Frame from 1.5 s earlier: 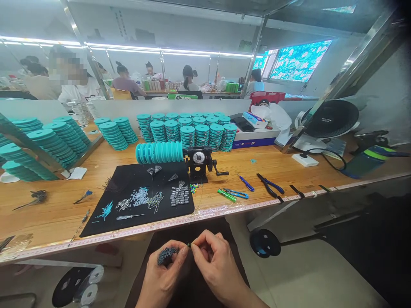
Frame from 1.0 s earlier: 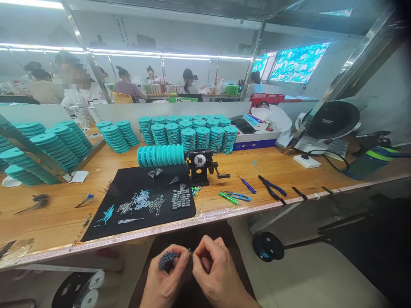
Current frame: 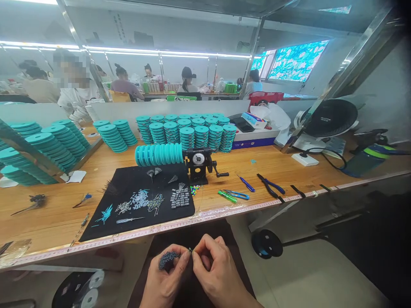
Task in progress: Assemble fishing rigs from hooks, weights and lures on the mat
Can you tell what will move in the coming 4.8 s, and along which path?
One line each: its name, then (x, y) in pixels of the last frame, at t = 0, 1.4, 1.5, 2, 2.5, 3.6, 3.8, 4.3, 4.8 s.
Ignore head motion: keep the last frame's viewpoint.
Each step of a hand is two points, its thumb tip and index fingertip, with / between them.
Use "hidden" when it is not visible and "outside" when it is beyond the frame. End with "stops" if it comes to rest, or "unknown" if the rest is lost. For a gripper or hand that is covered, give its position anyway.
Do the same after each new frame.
large bunch of dark line stoppers: (168, 259) (160, 249) (162, 247) (160, 253) (160, 255) (169, 253) (161, 256) (148, 261) (151, 260)
thin fishing line: (191, 250) (184, 248) (184, 246) (180, 247) (180, 248) stops
left hand: (190, 252)/(189, 263) (176, 247)/(177, 238) (172, 246)/(175, 236) (175, 252)/(173, 261) (179, 254)/(174, 264) (184, 254)/(177, 268) (184, 253)/(181, 264) (169, 255)/(166, 262) (177, 254)/(175, 255)
right hand: (198, 256)/(198, 264) (187, 248)/(185, 254) (190, 245)/(189, 251) (185, 246)/(183, 251) (187, 247)/(183, 252) (183, 252)/(183, 259) (184, 250)/(184, 254) (194, 254)/(190, 252) (188, 258)/(184, 254)

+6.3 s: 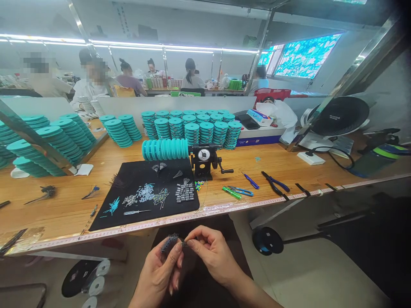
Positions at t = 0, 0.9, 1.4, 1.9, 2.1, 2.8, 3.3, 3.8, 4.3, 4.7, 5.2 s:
large bunch of dark line stoppers: (170, 245) (173, 246) (165, 254) (157, 250) (157, 252) (160, 250) (170, 242) (169, 250) (170, 248) (173, 250) (160, 251)
thin fishing line: (184, 242) (187, 241) (187, 241) (182, 243) (183, 247) (189, 246) (200, 224) (188, 240) (188, 242) (187, 249) (186, 246)
left hand: (184, 242)/(181, 264) (188, 244)/(186, 250) (186, 245)/(184, 253) (183, 243)/(180, 252) (178, 246)/(174, 255) (184, 245)/(180, 252) (182, 240)/(184, 251) (185, 245)/(183, 263) (185, 246)/(183, 263) (188, 250)/(184, 263) (189, 246)/(185, 253)
right hand: (188, 239)/(187, 244) (187, 239)/(188, 246) (187, 234)/(189, 242) (185, 248)/(181, 245) (192, 246)/(189, 248) (197, 247)/(190, 239) (201, 226)/(200, 232) (190, 239)/(188, 243) (190, 241)/(189, 246) (188, 246)/(187, 250) (188, 248)/(186, 244)

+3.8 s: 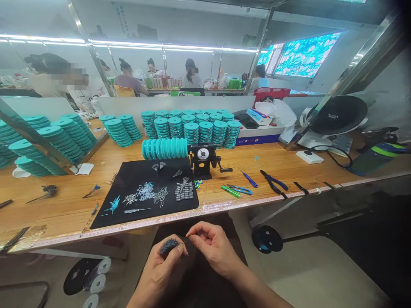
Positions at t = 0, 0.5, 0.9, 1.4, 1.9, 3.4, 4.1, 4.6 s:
large bunch of dark line stoppers: (169, 246) (170, 244) (172, 247) (160, 247) (127, 237) (169, 241) (171, 244) (167, 249)
thin fishing line: (187, 237) (187, 239) (186, 245) (186, 242) (205, 223) (188, 237) (186, 241) (187, 242)
left hand: (184, 242)/(182, 259) (184, 243)/(182, 259) (187, 247)/(184, 259) (188, 242)/(184, 249) (147, 231)/(147, 227) (183, 240)/(178, 253) (187, 244)/(181, 255) (191, 243)/(188, 255)
right hand: (189, 236)/(187, 240) (189, 237)/(188, 242) (186, 243)/(186, 247) (187, 245)/(185, 241) (205, 225)/(206, 227) (189, 235)/(191, 241) (187, 241)/(186, 245) (188, 238)/(189, 241)

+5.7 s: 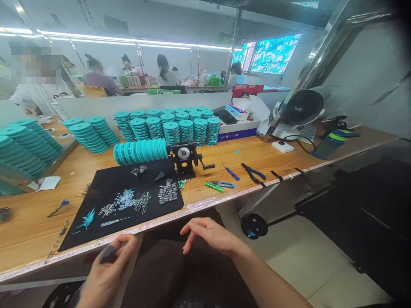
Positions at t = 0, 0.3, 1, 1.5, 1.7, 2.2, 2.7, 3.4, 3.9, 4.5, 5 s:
large bunch of dark line stoppers: (108, 254) (150, 246) (153, 195) (153, 188) (153, 186) (153, 181) stops
bunch of blue-grey beads on wires: (169, 182) (169, 182) (169, 182) (170, 197) (170, 204) (171, 227) (165, 247) (163, 256) stops
thin fishing line: (181, 233) (178, 241) (189, 237) (187, 243) (187, 247) (194, 226) (179, 237) (178, 241) stops
left hand: (139, 241)/(136, 244) (176, 242)/(172, 248) (161, 192)/(160, 196) (165, 178)/(162, 179) (171, 179)/(169, 182) (181, 229)/(177, 227) (176, 247)/(175, 258) (175, 249)/(174, 259) stops
right hand: (189, 223)/(183, 235) (178, 241)/(181, 244) (191, 236)/(193, 243) (189, 244)/(192, 248) (188, 246)/(190, 250) (195, 224)/(196, 231) (182, 235)/(180, 242) (179, 238)/(180, 246) (178, 240)/(177, 246) (181, 237)/(181, 245) (181, 238)/(182, 246)

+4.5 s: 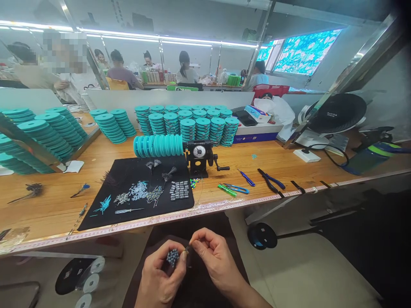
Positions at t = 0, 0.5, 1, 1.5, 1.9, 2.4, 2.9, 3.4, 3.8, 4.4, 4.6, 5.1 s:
bunch of blue-grey beads on wires: (173, 257) (173, 257) (173, 256) (176, 256) (173, 259) (174, 260) (174, 260) (176, 255) (170, 257) (128, 241) (128, 237) (162, 231)
thin fishing line: (189, 244) (190, 245) (188, 248) (188, 248) (192, 242) (191, 245) (191, 244) (186, 248) (187, 245) (205, 224) (207, 225) (195, 238)
left hand: (185, 252)/(185, 261) (187, 252)/(185, 262) (187, 252)/(185, 262) (193, 251)/(187, 265) (186, 252)/(186, 262) (186, 252)/(186, 262) (186, 253)/(187, 262) (189, 248)/(185, 264) (189, 249)/(188, 261) (160, 235)/(160, 243) (154, 228)/(151, 234) (184, 240)/(180, 228)
right hand: (192, 240)/(191, 248) (192, 241)/(192, 249) (190, 247)/(189, 253) (190, 245)/(191, 253) (195, 238)/(194, 245) (193, 241)/(193, 248) (192, 240)/(193, 248) (187, 249)/(187, 254) (189, 240)/(189, 247) (202, 235)/(203, 234) (207, 223)/(201, 236) (196, 234)/(198, 241)

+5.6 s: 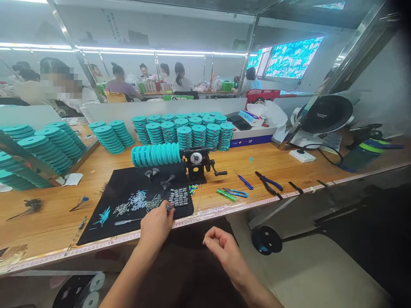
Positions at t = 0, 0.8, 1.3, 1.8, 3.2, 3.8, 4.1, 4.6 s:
bunch of blue-grey beads on wires: (170, 206) (157, 257) (156, 256) (156, 259) hidden hidden (178, 184) (178, 184)
small grey bunch of rig parts: (171, 178) (171, 178) (171, 178) (171, 178) (171, 178) (173, 185) (174, 189) (173, 255)
thin fishing line: (204, 242) (191, 244) (190, 256) (187, 254) (197, 249) (198, 253) (200, 246) (191, 249)
left hand: (172, 210)/(171, 209) (184, 254)/(183, 259) (179, 254)/(181, 255) (183, 256)/(184, 257) (180, 191)/(177, 187) (177, 174)/(175, 172) (174, 191)/(176, 188) (182, 254)/(179, 265)
right hand: (204, 237)/(207, 247) (192, 242)/(194, 253) (195, 260)/(193, 269) (188, 256)/(186, 266) (198, 245)/(201, 252) (199, 248)/(201, 257) (202, 243)/(203, 252) (192, 249)/(195, 256)

